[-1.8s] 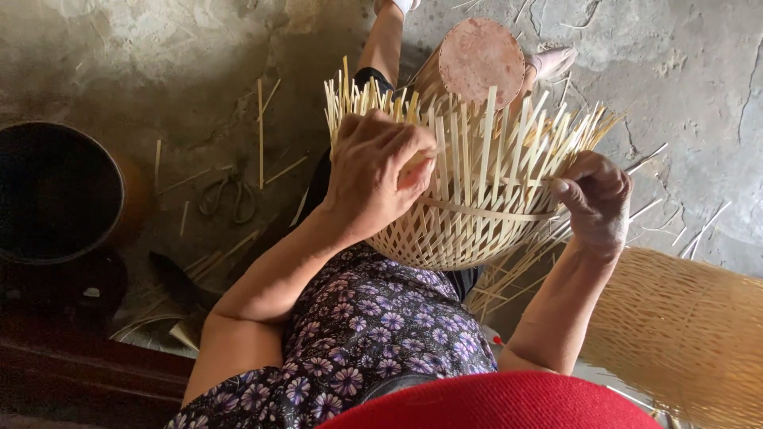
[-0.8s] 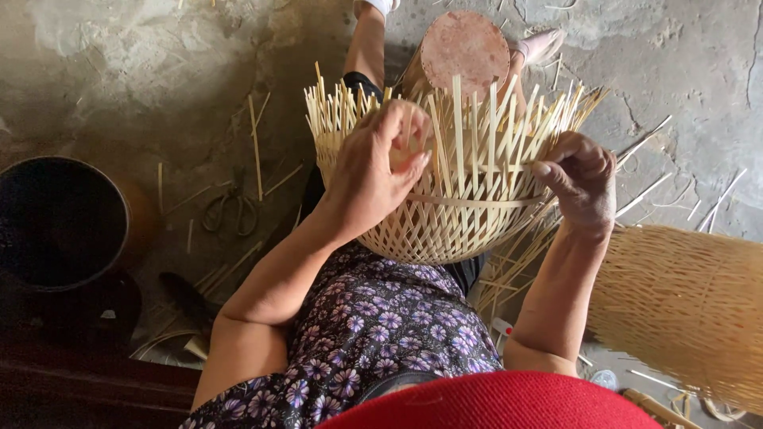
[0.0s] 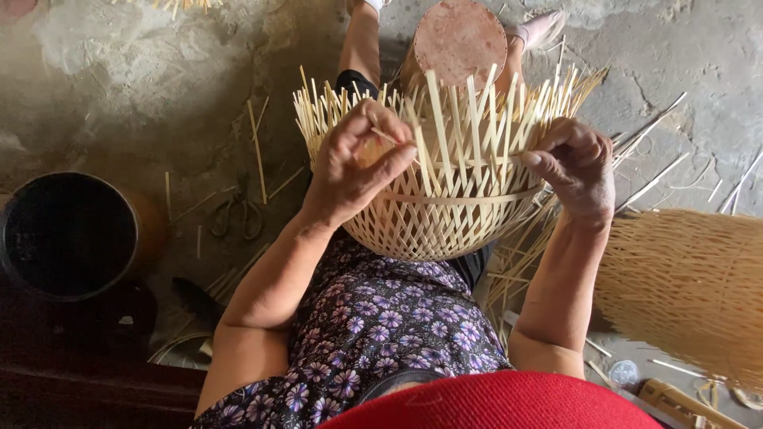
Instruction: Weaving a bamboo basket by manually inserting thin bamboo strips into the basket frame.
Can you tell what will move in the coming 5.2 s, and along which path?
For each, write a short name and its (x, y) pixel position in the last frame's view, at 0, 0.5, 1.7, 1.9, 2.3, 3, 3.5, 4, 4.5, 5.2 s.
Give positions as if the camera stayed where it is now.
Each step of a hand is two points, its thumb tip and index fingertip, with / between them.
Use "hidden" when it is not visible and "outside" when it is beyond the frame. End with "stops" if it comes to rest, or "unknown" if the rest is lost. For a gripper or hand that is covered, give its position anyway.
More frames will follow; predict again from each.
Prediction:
thin bamboo weaving strip: (498, 161) (499, 162) (499, 164) (498, 164) (497, 164) (578, 152) (553, 151) (554, 152) (562, 149) (570, 147)
left hand: (408, 150)/(397, 146) (417, 159)/(405, 91) (423, 153)/(408, 135) (425, 146)/(403, 119) (417, 153)/(404, 151) (419, 154)/(410, 148) (420, 162)/(413, 159) (422, 152)/(424, 153) (440, 155)/(437, 114) (436, 148)/(436, 136)
right hand: (525, 157)/(543, 161) (529, 159)/(543, 160) (526, 162)/(540, 162) (525, 162)/(538, 162) (523, 161)/(536, 161) (461, 172)/(474, 150) (420, 172)/(437, 149) (431, 160)/(445, 151) (444, 166)/(447, 148) (460, 159)/(463, 149)

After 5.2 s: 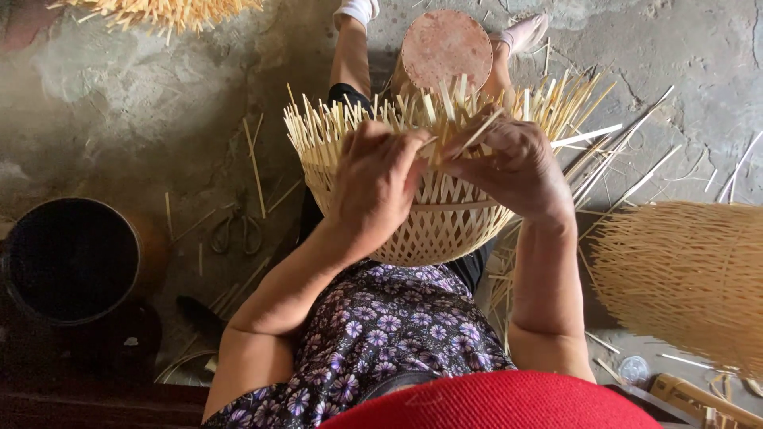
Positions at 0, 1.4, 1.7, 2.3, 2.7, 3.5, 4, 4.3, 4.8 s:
unfinished woven bamboo basket: (429, 185) (434, 181) (426, 179) (440, 172) (459, 154) (466, 142) (441, 138) (431, 150) (463, 150)
thin bamboo weaving strip: (554, 143) (526, 150) (498, 160) (481, 156) (539, 121) (506, 122) (488, 122) (503, 150) (460, 117)
left hand: (424, 154)/(421, 144) (420, 159)/(416, 144) (425, 160)/(414, 145) (459, 206)/(447, 143) (437, 197)/(418, 141) (412, 195)/(383, 152) (277, 157)/(253, 130) (263, 146)/(259, 131) (373, 160)/(332, 124)
right hand: (446, 164)/(448, 154) (516, 156)/(528, 158) (505, 153)/(521, 150) (505, 147)/(511, 150) (558, 160)/(571, 144) (557, 125)/(549, 78) (558, 122)/(551, 101) (571, 145)/(581, 115) (536, 159)/(554, 131)

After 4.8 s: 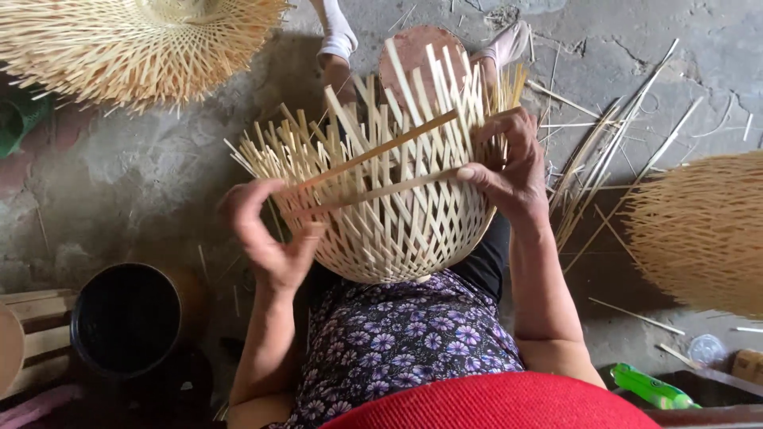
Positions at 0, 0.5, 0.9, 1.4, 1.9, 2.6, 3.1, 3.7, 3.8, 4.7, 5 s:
unfinished woven bamboo basket: (384, 181) (386, 187) (389, 181) (394, 177) (387, 177) (377, 192) (358, 211) (375, 218) stops
thin bamboo weaving strip: (376, 151) (386, 168) (392, 168) (349, 177) (340, 193) (415, 174) (431, 192) (485, 210) (480, 213) (456, 221) (477, 214)
left hand: (297, 209)/(254, 185) (331, 228)/(278, 182) (331, 217)/(292, 191) (322, 221)/(281, 198) (308, 227)/(265, 203) (347, 215)/(305, 184) (381, 231)/(304, 191) (369, 213)/(361, 208) (368, 214)/(360, 206) stops
right hand: (458, 176)/(482, 141) (472, 176)/(479, 137) (476, 165)/(492, 140) (504, 159)/(503, 91) (502, 152)/(497, 81) (530, 143)/(565, 98) (428, 182)/(429, 184) (382, 202)/(385, 181) (384, 197)/(391, 187) (381, 205)/(379, 188) (376, 210)/(381, 191)

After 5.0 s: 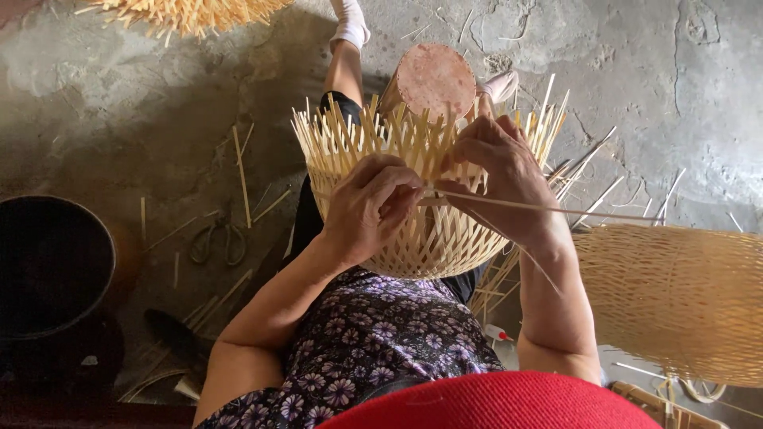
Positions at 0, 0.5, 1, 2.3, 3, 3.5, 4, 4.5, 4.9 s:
unfinished woven bamboo basket: (427, 197) (420, 198) (423, 197) (420, 194) (428, 195) (439, 191) (421, 189) (424, 187) (439, 184)
thin bamboo weaving strip: (536, 207) (541, 200) (479, 210) (426, 188) (450, 189) (452, 184) (444, 183) (449, 175) (449, 179)
left hand: (421, 189)/(413, 178) (409, 190)/(407, 176) (420, 196)/(407, 181) (398, 189)/(398, 177) (371, 159)/(378, 150) (348, 175)/(345, 177) (390, 275)/(359, 210) (367, 296)/(374, 203) (378, 247)/(384, 212)
right hand: (433, 188)/(444, 171) (421, 187)/(432, 151) (405, 184)/(419, 158) (425, 195)/(442, 163) (485, 184)/(504, 181) (500, 177)/(517, 178) (495, 175)/(515, 176) (501, 171)/(520, 170) (504, 172)/(522, 172)

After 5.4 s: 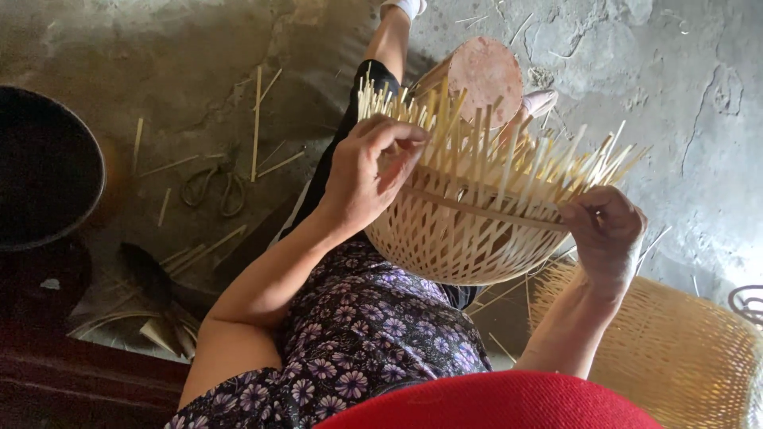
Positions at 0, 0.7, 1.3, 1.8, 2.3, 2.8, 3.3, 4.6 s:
left hand: (415, 146)/(416, 134) (427, 162)/(424, 142) (437, 159)/(440, 105) (429, 154)/(420, 154) (444, 153)/(441, 134) (439, 165)/(432, 164) (450, 168)/(461, 108) (465, 173)/(463, 109)
right hand: (561, 203)/(576, 207) (559, 204)/(574, 211) (556, 207)/(572, 210) (550, 203)/(564, 211) (548, 208)/(564, 213) (546, 205)/(562, 210) (546, 203)/(562, 209) (535, 206)/(552, 212)

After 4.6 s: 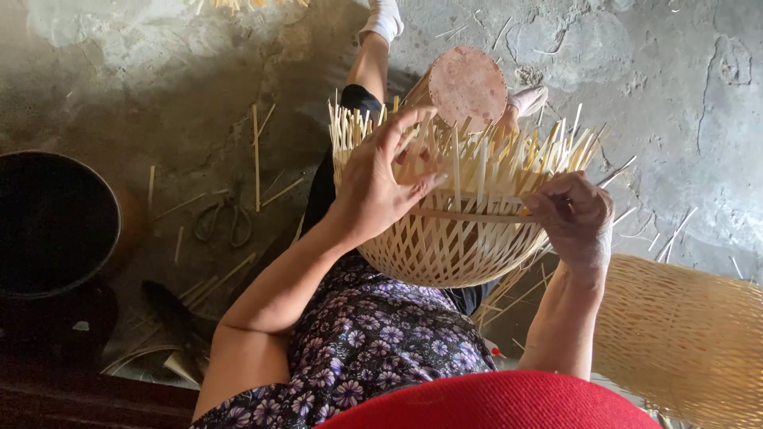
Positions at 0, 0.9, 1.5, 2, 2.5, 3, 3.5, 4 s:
unfinished woven bamboo basket: (455, 200) (452, 201) (454, 200) (468, 202) (473, 195) (464, 191) (465, 200) (489, 178)
thin bamboo weaving strip: (477, 197) (473, 198) (477, 198) (478, 209) (469, 212) (459, 195) hidden hidden
left hand: (440, 174)/(425, 113) (429, 176)/(422, 172) (458, 173)/(454, 126) (441, 191)/(431, 190) (438, 184)/(436, 125) (433, 172)/(437, 144) (434, 196)/(423, 195) (454, 194)/(436, 146)
right hand: (525, 196)/(542, 200) (519, 196)/(537, 200) (518, 196)/(537, 200) (509, 205)/(536, 205) (495, 211)/(533, 214) (483, 193)/(519, 192) (472, 214)/(493, 204) (479, 187)/(491, 178)

